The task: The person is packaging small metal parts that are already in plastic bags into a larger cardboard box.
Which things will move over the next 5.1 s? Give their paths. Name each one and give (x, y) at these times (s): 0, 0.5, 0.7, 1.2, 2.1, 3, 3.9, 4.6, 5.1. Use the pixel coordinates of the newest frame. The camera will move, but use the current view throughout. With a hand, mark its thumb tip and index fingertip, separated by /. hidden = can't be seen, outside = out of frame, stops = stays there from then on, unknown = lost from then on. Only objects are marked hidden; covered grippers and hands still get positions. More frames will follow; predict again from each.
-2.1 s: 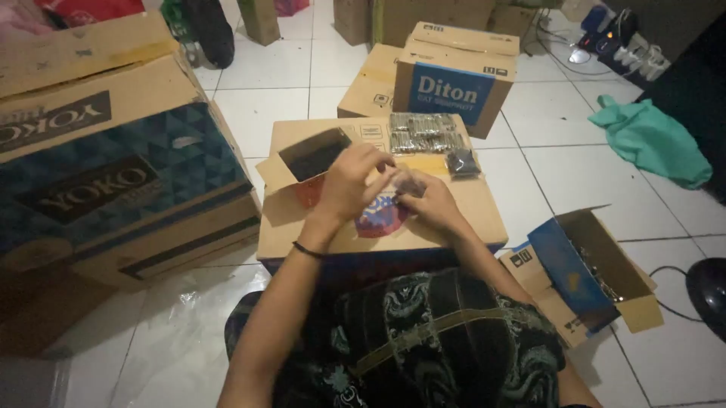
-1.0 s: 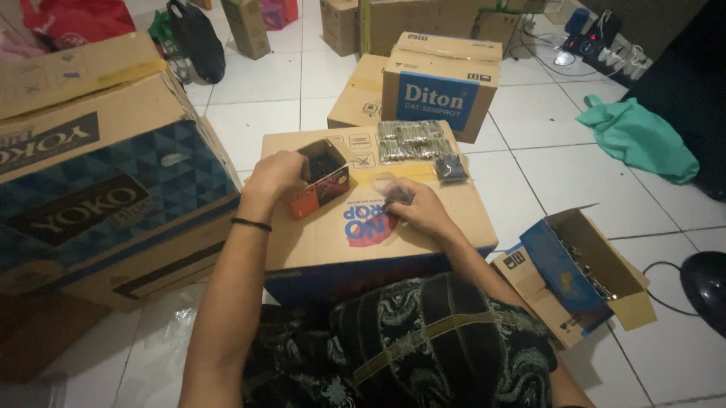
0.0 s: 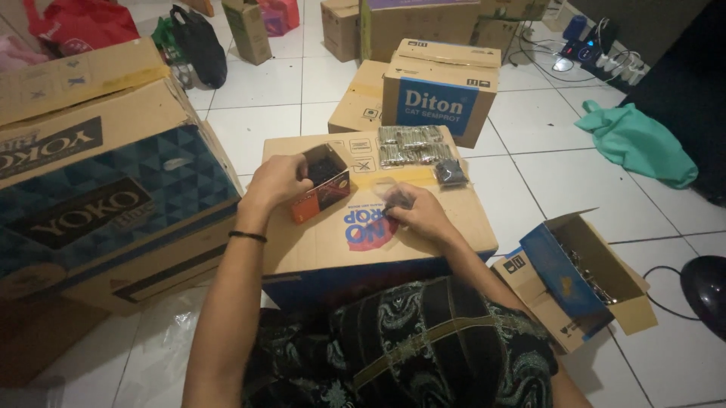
left hand: (308, 184)/(305, 180) (307, 177)/(308, 170) (307, 173)/(309, 166) (308, 175)/(310, 166) (306, 185)/(310, 179) (340, 159)/(342, 149) (382, 189)/(385, 179) (300, 187)/(301, 181) (322, 167)/(315, 163)

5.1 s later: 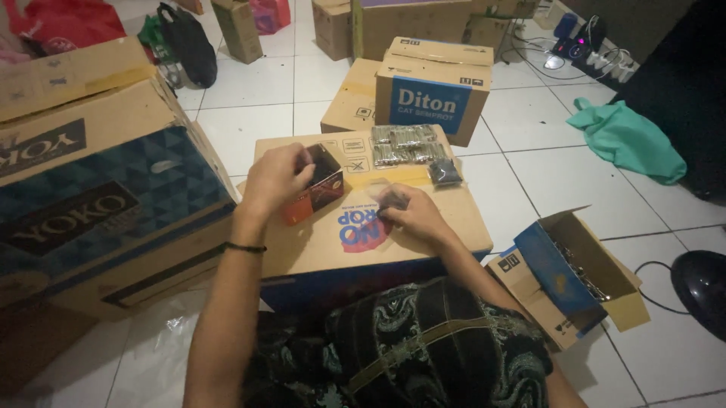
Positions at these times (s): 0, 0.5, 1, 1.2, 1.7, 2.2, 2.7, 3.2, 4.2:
left hand: (315, 169)/(308, 165) (381, 188)/(375, 187) (353, 214)/(353, 210) (353, 219)/(355, 212) (352, 217)/(355, 213) (354, 216)/(354, 211) (344, 199)/(345, 194) (314, 177)/(315, 164) (310, 177)/(306, 177)
right hand: (382, 214)/(377, 200) (377, 215)/(374, 201) (381, 218)/(378, 202) (382, 223)/(377, 207) (381, 228)/(377, 197) (375, 229)/(372, 204) (378, 229)/(374, 209) stops

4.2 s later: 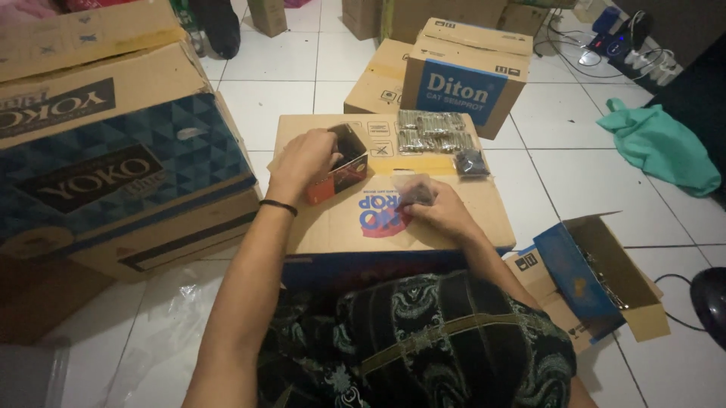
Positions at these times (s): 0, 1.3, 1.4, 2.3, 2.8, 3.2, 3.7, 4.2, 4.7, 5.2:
small clear plastic bag of black screws: (414, 192) (415, 191) (415, 190) (416, 192) (417, 188) (428, 186) (434, 173) (420, 186) (419, 187) (418, 193)
left hand: (336, 155)/(331, 155) (341, 139)/(340, 132) (355, 145)/(353, 136) (412, 168)/(408, 161) (387, 179)/(388, 171) (381, 198)/(385, 193) (381, 197)/(384, 193) (383, 197)/(385, 195) (382, 199)/(386, 196) (399, 207)/(401, 193)
right hand: (405, 213)/(401, 196) (405, 212)/(401, 197) (404, 211)/(402, 197) (404, 212)/(403, 196) (405, 209)/(403, 194) (411, 206)/(408, 187) (417, 199)/(418, 167) (412, 210)/(401, 189) (406, 211)/(401, 188) (415, 207)/(409, 179)

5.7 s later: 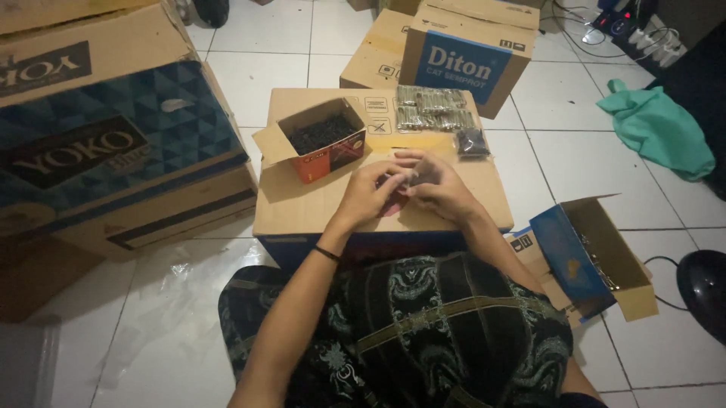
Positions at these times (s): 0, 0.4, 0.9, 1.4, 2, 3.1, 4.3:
small clear plastic bag of black screws: (416, 175) (406, 182) (405, 169) (400, 170) (396, 172) (399, 181) (396, 173)
left hand: (406, 176)/(411, 173) (415, 196)/(417, 172) (407, 181)/(399, 162) (401, 177)/(398, 158) (406, 186)/(399, 165) (392, 173)/(396, 176) (401, 186)/(396, 156)
right hand: (405, 193)/(400, 165) (416, 191)/(403, 141) (404, 181)/(404, 160) (406, 180)/(408, 157) (401, 191)/(401, 160) (404, 195)/(405, 176) (406, 181)/(409, 157)

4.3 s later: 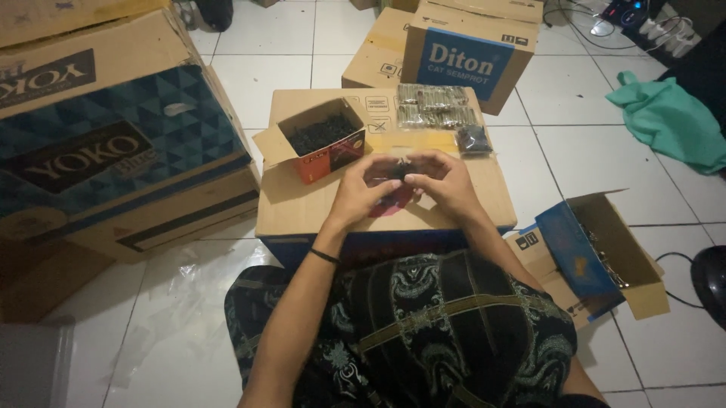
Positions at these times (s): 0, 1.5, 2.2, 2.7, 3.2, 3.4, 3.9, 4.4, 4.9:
small clear plastic bag of black screws: (396, 171) (396, 169) (394, 173) (400, 178) (395, 174) (396, 171) (428, 176) (428, 176) hidden
left hand: (401, 184)/(396, 154) (404, 187)/(395, 169) (412, 200)/(401, 184) (409, 195)/(405, 171) (402, 177)/(397, 158) (399, 174)/(394, 153) (433, 180)/(432, 177) (429, 168)/(431, 162) (445, 177)/(444, 173)
right hand: (407, 179)/(410, 154) (410, 177)/(409, 164) (410, 182)/(406, 172) (396, 193)/(394, 157) (409, 162)/(397, 156) (409, 170)/(401, 161) (399, 194)/(402, 168) (398, 193)/(398, 173) (403, 189)/(401, 167)

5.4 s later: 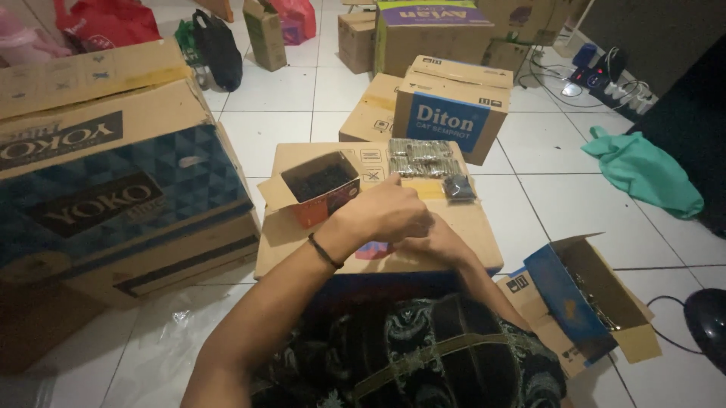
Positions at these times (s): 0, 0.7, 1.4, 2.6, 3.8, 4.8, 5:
left hand: (418, 231)/(414, 227) (335, 184)/(338, 180) (329, 181)/(335, 184) (338, 192)/(332, 189) (407, 198)/(407, 191) (318, 188)/(321, 188) (317, 187)/(321, 176)

